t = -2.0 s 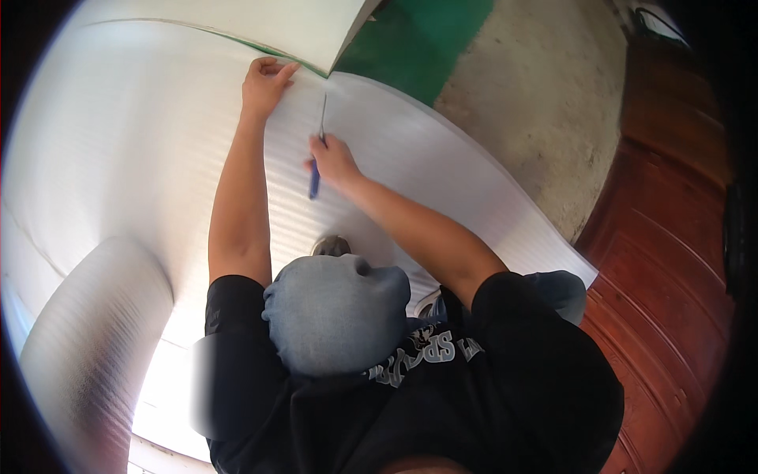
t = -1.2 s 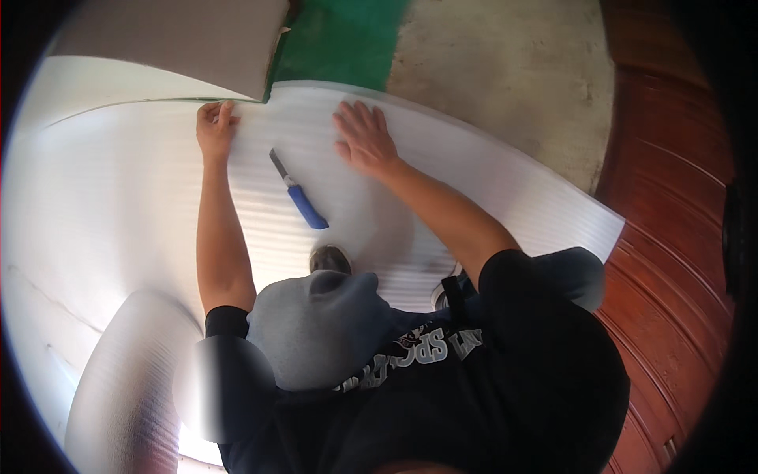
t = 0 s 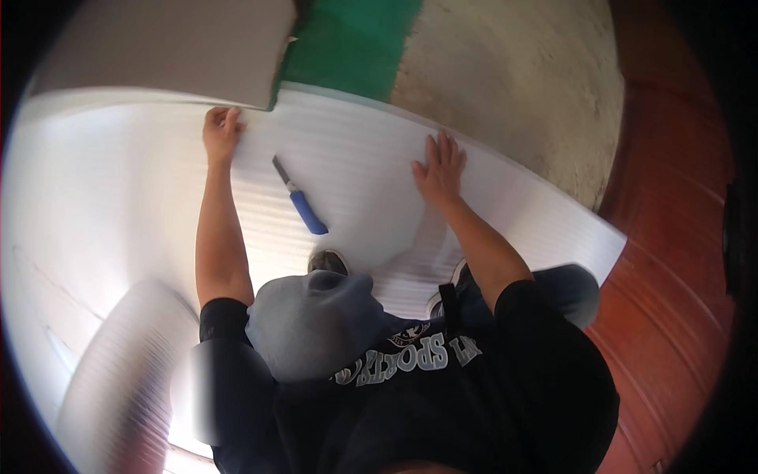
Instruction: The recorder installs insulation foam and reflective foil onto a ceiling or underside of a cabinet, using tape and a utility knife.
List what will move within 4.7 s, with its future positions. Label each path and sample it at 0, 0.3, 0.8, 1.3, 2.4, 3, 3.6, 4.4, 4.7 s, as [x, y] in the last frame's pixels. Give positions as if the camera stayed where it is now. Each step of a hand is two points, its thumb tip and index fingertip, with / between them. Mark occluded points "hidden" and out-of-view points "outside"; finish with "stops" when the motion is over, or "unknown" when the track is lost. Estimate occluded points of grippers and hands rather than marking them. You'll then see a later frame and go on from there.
foil-backed foam roll: [124, 379] [124, 379] [124, 379] [101, 421] [400, 55] [649, 126] [453, 28] [427, 7] outside
left hand: [234, 108]/[226, 110] [230, 151]/[212, 144] unknown
right hand: [413, 164]/[428, 137] [396, 155]/[407, 127] [318, 185]/[314, 159] [258, 187]/[250, 151] [595, 14]/[566, 1] [702, 125]/[683, 102] [503, 115]/[524, 101] [525, 134]/[522, 130] [534, 152]/[524, 148]

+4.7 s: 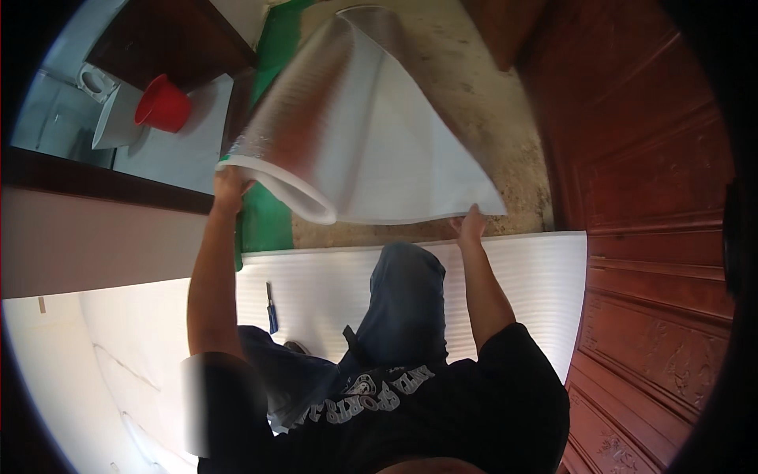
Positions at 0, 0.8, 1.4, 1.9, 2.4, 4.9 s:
foil-backed foam roll: [320, 124] [303, 140] [297, 133] [309, 133] [300, 123] [299, 97]
left hand: [233, 160]/[235, 156] [267, 215]/[271, 208] [260, 218]/[264, 219] [272, 236]/[280, 238] [242, 231]/[257, 216] [272, 216]/[277, 221]
right hand: [472, 201]/[466, 203] [485, 200]/[480, 208] [484, 228]/[480, 234] [493, 232]/[489, 236] [519, 274]/[518, 276] [507, 270]/[515, 269]

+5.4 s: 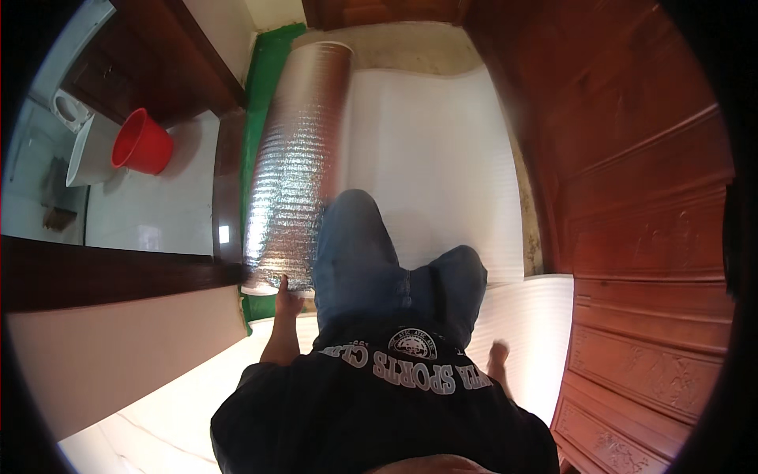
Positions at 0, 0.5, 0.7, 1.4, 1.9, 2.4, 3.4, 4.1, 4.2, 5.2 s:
foil-backed foam roll: [296, 166] [261, 175] [338, 147] [283, 134] [286, 116] [261, 118] [271, 142] [248, 132] [255, 128] [261, 119]
left hand: [280, 281]/[292, 277] [265, 285]/[276, 285] [277, 265]/[285, 262] [267, 199]/[276, 192] [298, 165]/[303, 163] [250, 163]/[258, 157] [272, 160]/[268, 161] [242, 151]/[236, 148] [245, 154]/[244, 154] [248, 162]/[250, 159]
right hand: [493, 349]/[495, 350] [426, 250]/[427, 248] [445, 275]/[445, 276] [441, 195]/[443, 195] [424, 284]/[424, 284] [422, 286]/[425, 283] [427, 289]/[431, 290] [419, 285]/[424, 286] stops

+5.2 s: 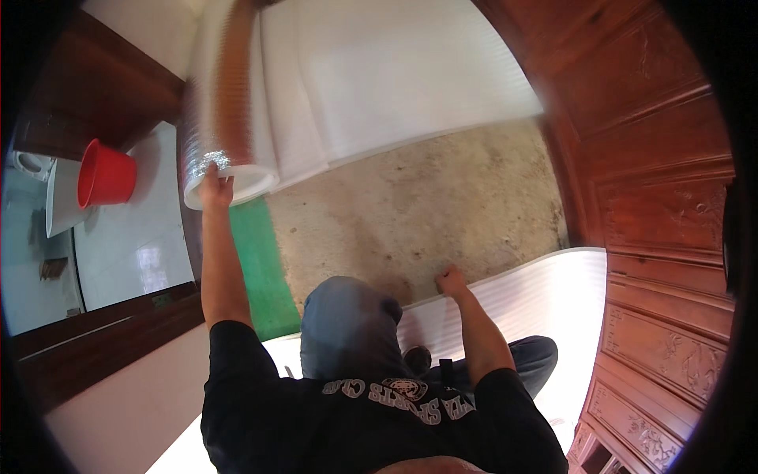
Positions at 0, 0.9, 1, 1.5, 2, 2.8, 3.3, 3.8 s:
foil-backed foam roll: [227, 107] [227, 141] [227, 141] [224, 141] [228, 139] [231, 137] [231, 98] [231, 104]
left hand: [211, 164]/[214, 159] [204, 154]/[209, 150] [205, 156]/[211, 151] [203, 149]/[212, 144] [193, 166]/[203, 158] [187, 178]/[194, 170] [193, 176]/[197, 174] [208, 173]/[206, 173]

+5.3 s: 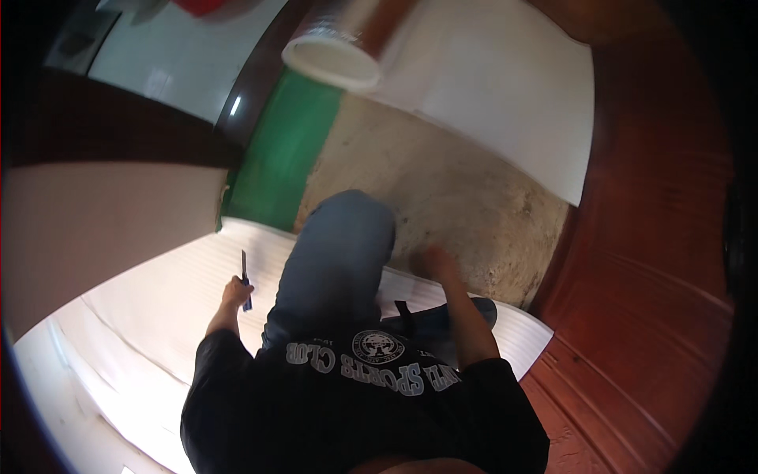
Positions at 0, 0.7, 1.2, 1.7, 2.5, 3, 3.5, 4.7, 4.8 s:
blue utility knife: [245, 284] [234, 107] [410, 135] [408, 168] [424, 175] [377, 135] [377, 123] [480, 192] [479, 192]
foil-backed foam roll: [349, 36] [349, 36] [349, 36] [349, 36] [351, 48] [390, 94] [389, 79] [409, 107] [409, 109]
left hand: [252, 286]/[240, 281] [244, 106]/[234, 88] [404, 151]/[404, 139] [359, 72]/[354, 75] [390, 53]/[379, 57] [394, 190]/[405, 181] [349, 220]/[364, 216] [312, 106]/[325, 108] [314, 104]/[327, 107]
right hand: [427, 253]/[429, 256] [398, 196]/[398, 193] [415, 193]/[419, 182] [393, 172]/[393, 171] [417, 180]/[418, 177] [384, 166]/[401, 129] [393, 146]/[395, 124] [463, 201]/[473, 196] [461, 200]/[471, 196]

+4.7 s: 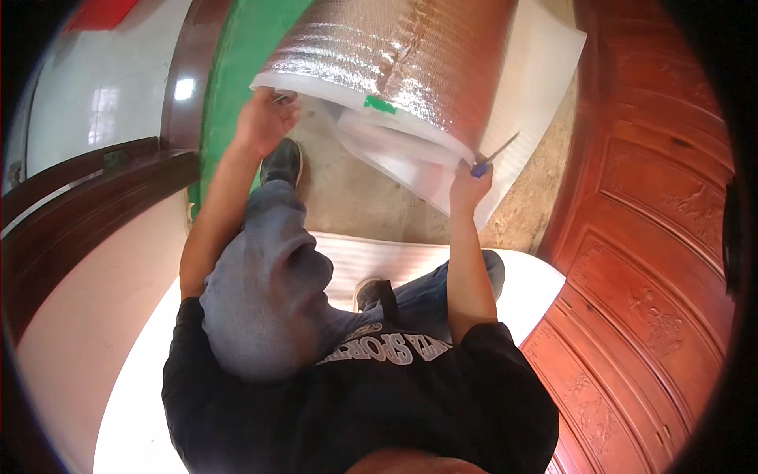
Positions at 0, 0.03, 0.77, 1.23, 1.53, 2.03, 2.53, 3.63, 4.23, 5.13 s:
blue utility knife: [488, 160] [487, 160] [424, 140] [414, 118] [415, 122] [414, 129] [413, 130] [401, 129] [400, 102] [449, 68]
foil-backed foam roll: [391, 65] [391, 67] [376, 69] [383, 60] [380, 57] [383, 58] [382, 62] [391, 39] [392, 75] [372, 60]
left hand: [272, 86]/[288, 84] [274, 84]/[290, 82] [341, 95]/[355, 111] [261, 90]/[269, 94] [271, 95]/[272, 98] [269, 96]/[267, 95] [258, 93]/[261, 88] [265, 87]/[248, 74] [343, 107]/[352, 53] [322, 102]/[308, 77]
right hand: [465, 162]/[475, 155] [462, 162]/[472, 155] [419, 144]/[434, 126] [414, 136]/[420, 127] [415, 137]/[421, 127] [413, 145]/[421, 134] [411, 143]/[420, 134] [400, 143]/[412, 129] [379, 115]/[401, 97] [431, 94]/[443, 80]

